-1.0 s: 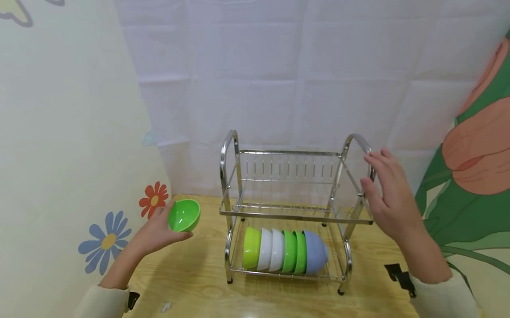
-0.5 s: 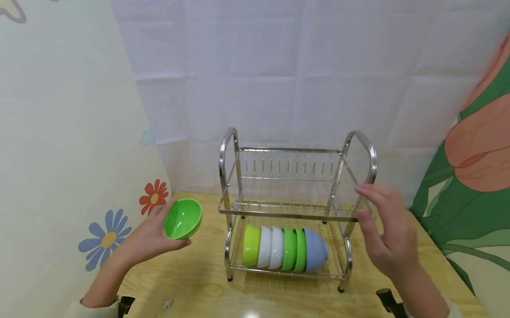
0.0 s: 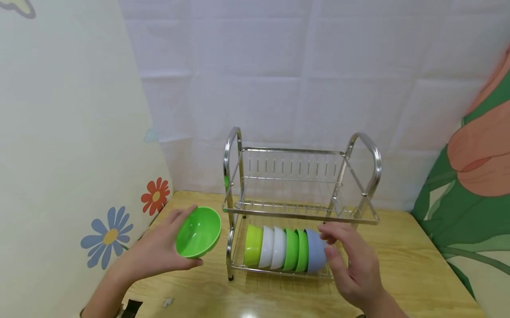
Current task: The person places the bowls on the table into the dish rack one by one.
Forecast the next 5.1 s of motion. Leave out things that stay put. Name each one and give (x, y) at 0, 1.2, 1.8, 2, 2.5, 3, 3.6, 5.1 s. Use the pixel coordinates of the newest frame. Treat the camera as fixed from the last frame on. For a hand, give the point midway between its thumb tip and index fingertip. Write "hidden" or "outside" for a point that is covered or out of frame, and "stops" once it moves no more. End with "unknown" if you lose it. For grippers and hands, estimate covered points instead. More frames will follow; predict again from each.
green plastic bowl: (198, 232) (271, 253) (289, 251) (296, 249) (317, 244) (328, 239) (332, 233) (323, 236)
left hand: (202, 236) (272, 256) (292, 254) (299, 254) (296, 249) (312, 251) (320, 249) (315, 250)
right hand: (329, 238) (295, 237) (302, 233) (308, 230) (332, 222) (341, 223) (329, 232) (317, 238)

